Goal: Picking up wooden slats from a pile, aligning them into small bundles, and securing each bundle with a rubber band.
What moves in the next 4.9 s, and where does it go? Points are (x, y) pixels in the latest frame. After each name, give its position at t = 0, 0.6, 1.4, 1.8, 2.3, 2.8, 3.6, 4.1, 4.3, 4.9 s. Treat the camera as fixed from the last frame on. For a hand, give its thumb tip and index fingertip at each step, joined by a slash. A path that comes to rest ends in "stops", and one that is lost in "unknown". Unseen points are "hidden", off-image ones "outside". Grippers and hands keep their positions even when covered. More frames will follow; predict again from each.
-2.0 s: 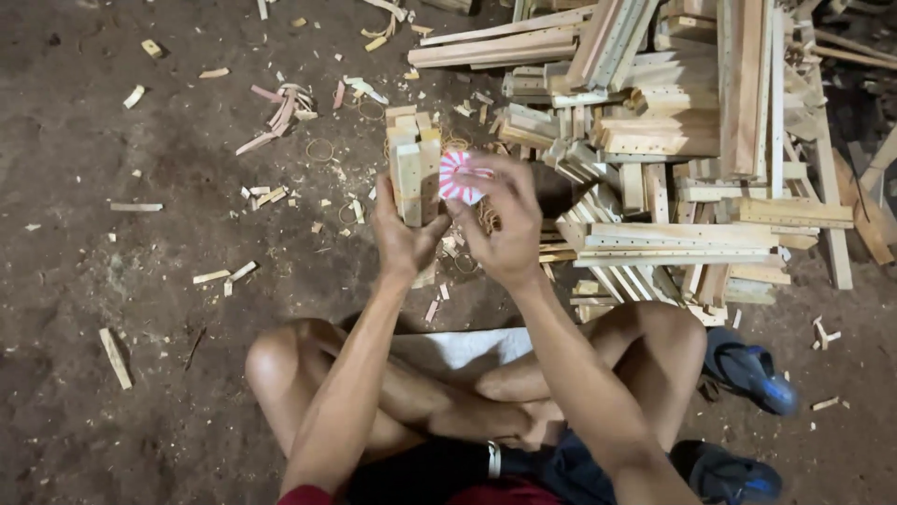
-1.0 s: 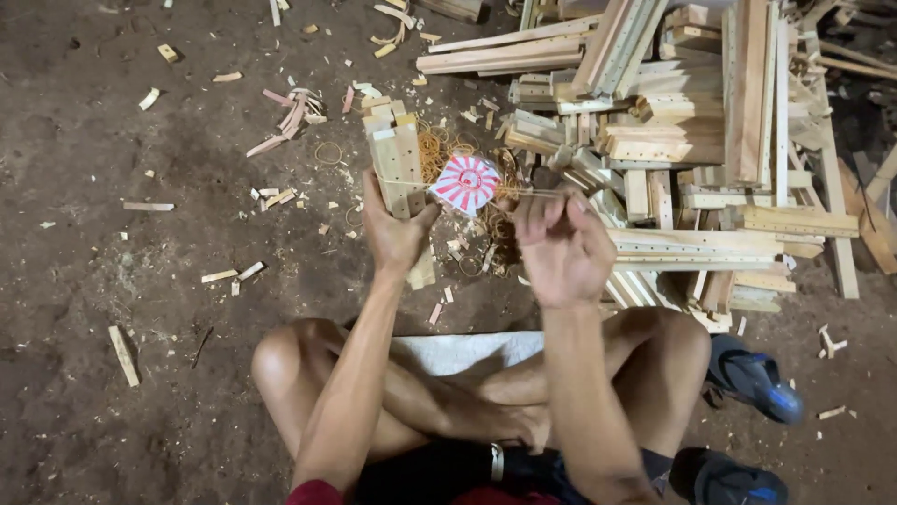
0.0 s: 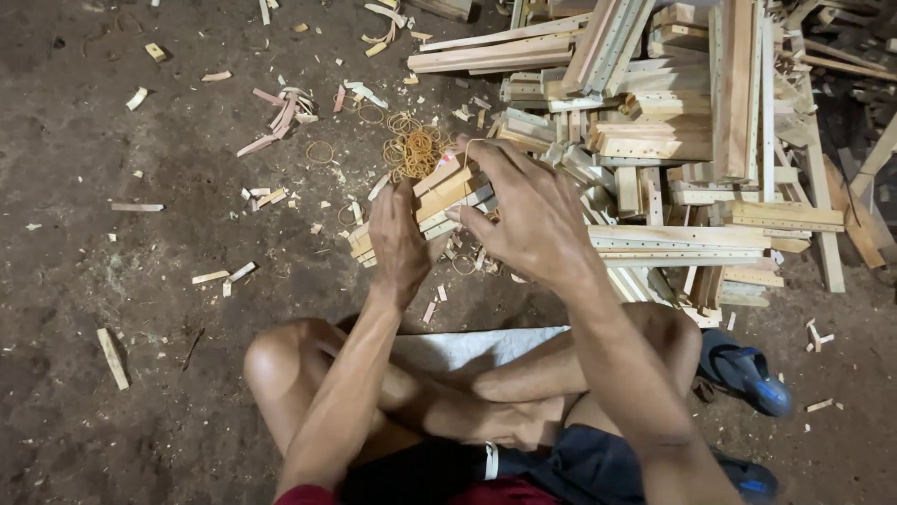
bundle of drilled wooden slats: (421, 208) (457, 191) (413, 158) (101, 249) outside outside outside hidden hidden hidden
left hand: (456, 220)/(413, 179) (467, 240)/(442, 187) (421, 244)/(398, 181) (225, 281)/(179, 239) (43, 351)/outside outside (348, 199)/(330, 161) (543, 215)/(548, 191) (538, 230)/(552, 204) (630, 211)/(624, 196)
right hand: (465, 220)/(460, 147) (435, 224)/(443, 129) (467, 85)/(448, 96) (187, 118)/(215, 117) (39, 310)/(51, 257) (42, 358)/(20, 326) (394, 211)/(390, 190) (596, 209)/(589, 193) (629, 205)/(621, 194) (739, 148)/(759, 137)

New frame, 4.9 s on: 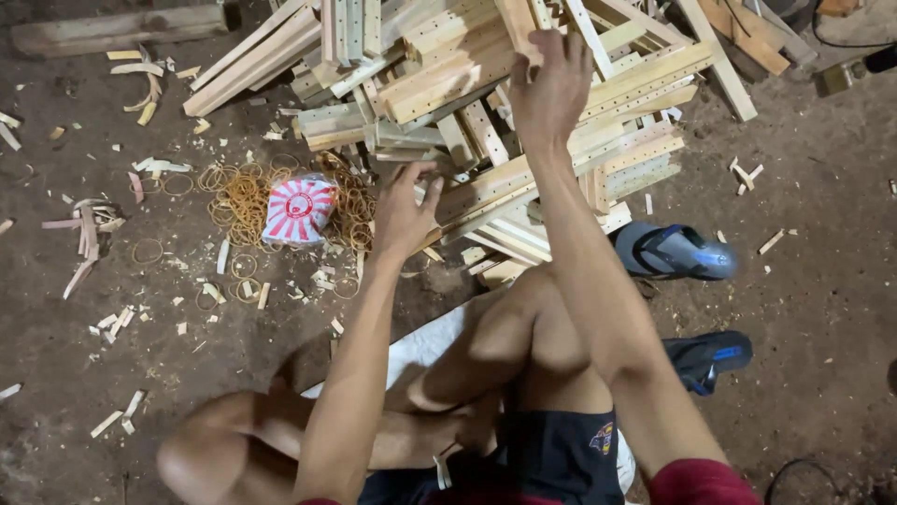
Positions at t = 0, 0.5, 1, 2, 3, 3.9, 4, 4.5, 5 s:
bundle of drilled wooden slats: (519, 21) (508, 18) (328, 177) (330, 160) (335, 128) (339, 149) (341, 147) (337, 135) (324, 140)
left hand: (443, 181)/(435, 164) (439, 165)/(437, 148) (351, 170)/(362, 162) (352, 159)/(370, 177) (374, 146)/(369, 148) (381, 159)/(349, 171) (387, 155)/(347, 176) (359, 147)/(371, 145) (368, 168)/(348, 166)
right hand: (522, 55)/(531, 36) (516, 61)/(513, 50) (517, 79)/(501, 66) (401, 222)/(402, 204) (419, 190)/(408, 174) (536, 64)/(531, 12) (518, 50)/(525, 4) (417, 195)/(411, 160) (389, 237)/(380, 209)

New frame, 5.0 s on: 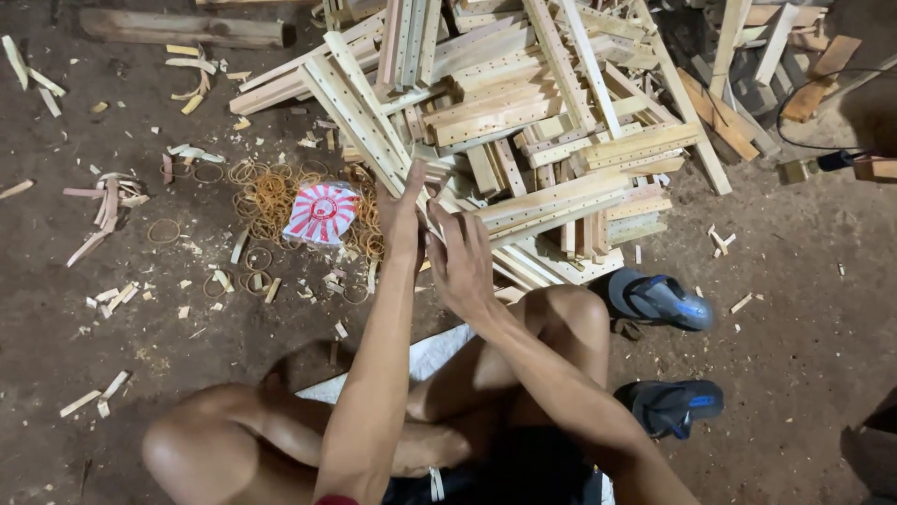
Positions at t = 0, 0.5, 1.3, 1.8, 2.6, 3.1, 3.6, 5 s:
bundle of drilled wooden slats: (381, 143) (373, 157) (383, 158) (378, 152) (369, 179) (373, 186) (349, 181) (267, 248)
left hand: (413, 175)/(388, 173) (415, 181)/(394, 177) (421, 164)/(369, 186) (424, 166)/(404, 166) (417, 198)/(399, 188) (418, 205)/(370, 206) (393, 211)/(378, 191) (295, 265)/(233, 230)
right hand: (430, 234)/(429, 207) (418, 235)/(416, 202) (526, 123)/(538, 83) (453, 214)/(447, 178) (495, 176)/(498, 153) (606, 108)/(607, 65) (418, 228)/(401, 184) (267, 293)/(272, 231)

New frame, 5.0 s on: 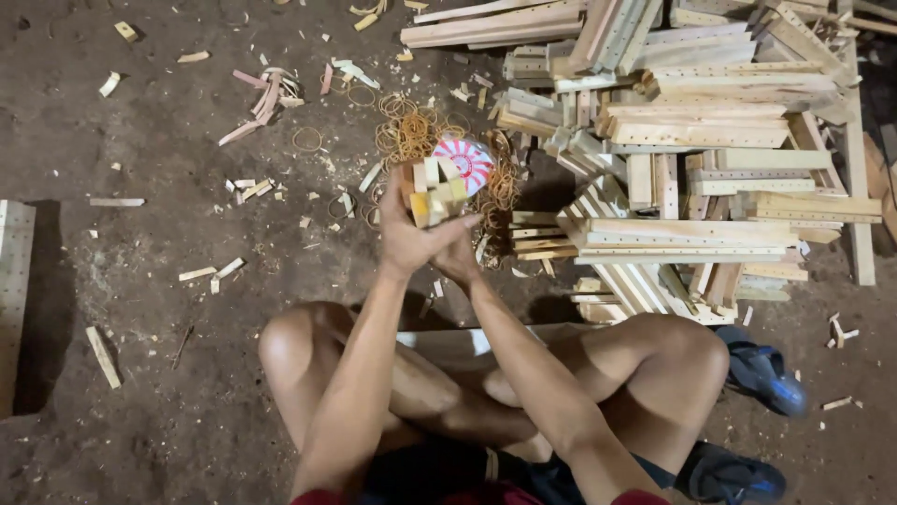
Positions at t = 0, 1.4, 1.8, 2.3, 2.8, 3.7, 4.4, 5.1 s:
bundle of drilled wooden slats: (435, 194) (434, 202) (433, 202) (442, 201) (445, 201) (449, 205) (410, 193) (392, 171)
left hand: (471, 221)/(429, 169) (471, 239)/(434, 177) (469, 227)/(432, 177) (476, 237)/(447, 182) (484, 223)/(442, 182) (480, 224)/(453, 189) (458, 225)/(429, 173) (440, 183)/(412, 150)
right hand: (405, 234)/(431, 176) (460, 245)/(475, 192) (455, 225)/(450, 201) (434, 254)/(428, 236) (418, 260)/(437, 236) (418, 229)/(416, 207) (404, 246)/(426, 195) (428, 261)/(445, 189)

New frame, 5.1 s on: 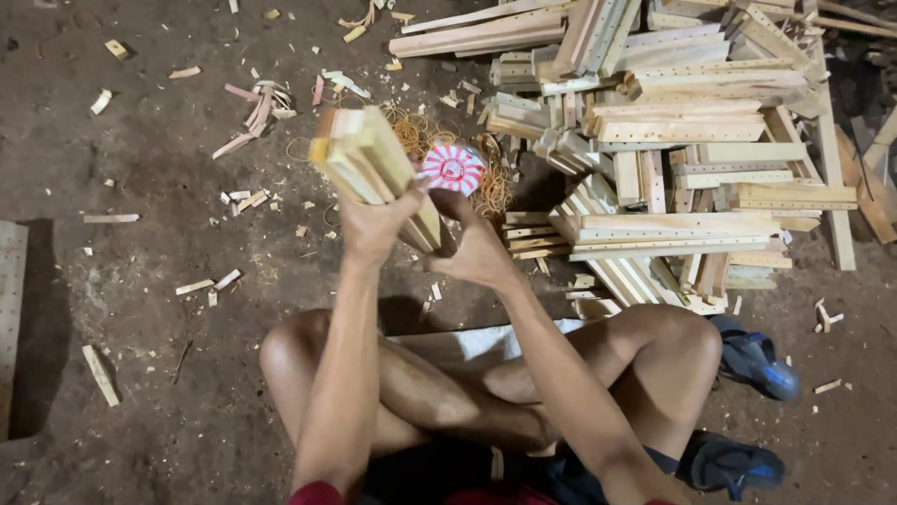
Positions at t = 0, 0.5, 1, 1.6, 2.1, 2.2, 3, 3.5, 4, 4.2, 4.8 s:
bundle of drilled wooden slats: (384, 180) (381, 181) (434, 202) (465, 208) (430, 181) (426, 178) (394, 181) (413, 184) (464, 201) (465, 202) (456, 201)
tan rubber band: hidden hidden hidden hidden hidden hidden hidden (494, 160) (510, 143) (523, 156) (501, 189)
left hand: (431, 189)/(403, 158) (434, 190)/(386, 145) (468, 254)/(444, 197) (464, 233)/(451, 182) (449, 221)/(421, 188) (447, 218)/(420, 181) (432, 204)/(398, 171) (444, 210)/(415, 175) (472, 245)/(457, 197) (471, 245)/(457, 200) (462, 239)/(454, 191)
right hand: (422, 266)/(436, 195) (408, 263)/(428, 224) (446, 276)/(476, 152) (420, 223)/(453, 171) (387, 193)/(431, 144) (379, 188)/(423, 143) (497, 168)/(499, 174) (496, 147)/(497, 149) (521, 134)/(525, 143) (544, 143)/(549, 152) (497, 223)/(492, 165)

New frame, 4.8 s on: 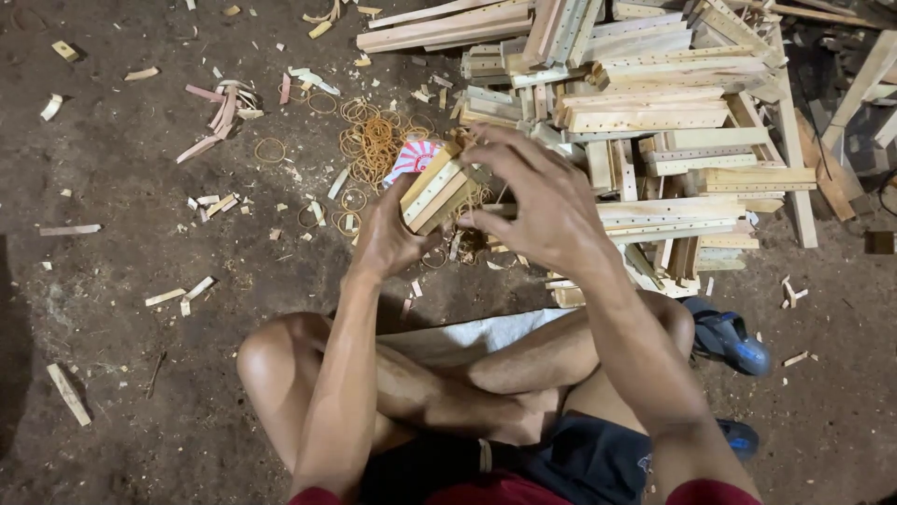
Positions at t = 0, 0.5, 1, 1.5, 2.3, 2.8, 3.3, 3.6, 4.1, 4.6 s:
bundle of drilled wooden slats: (430, 196) (417, 210) (418, 211) (399, 180) (385, 183) (415, 173) (434, 184) (430, 197) (395, 187) (350, 182)
tan rubber band: (471, 182) (471, 184) (477, 187) (425, 195) (412, 212) (473, 173) (467, 168) (465, 166) hidden hidden
left hand: (439, 234)/(428, 186) (436, 244)/(430, 195) (431, 236)/(424, 190) (426, 214)/(398, 175) (428, 202)/(391, 161) (452, 212)/(417, 170) (437, 211)/(418, 166) (445, 220)/(428, 174) (434, 199)/(395, 169) (352, 170)/(282, 183)
right hand: (469, 216)/(461, 159) (448, 215)/(435, 143) (481, 214)/(471, 151) (456, 236)/(464, 243) (463, 225)/(460, 247) (501, 199)/(530, 147) (439, 205)/(479, 136) (443, 200)/(462, 131) (446, 244)/(479, 166) (441, 255)/(436, 192)

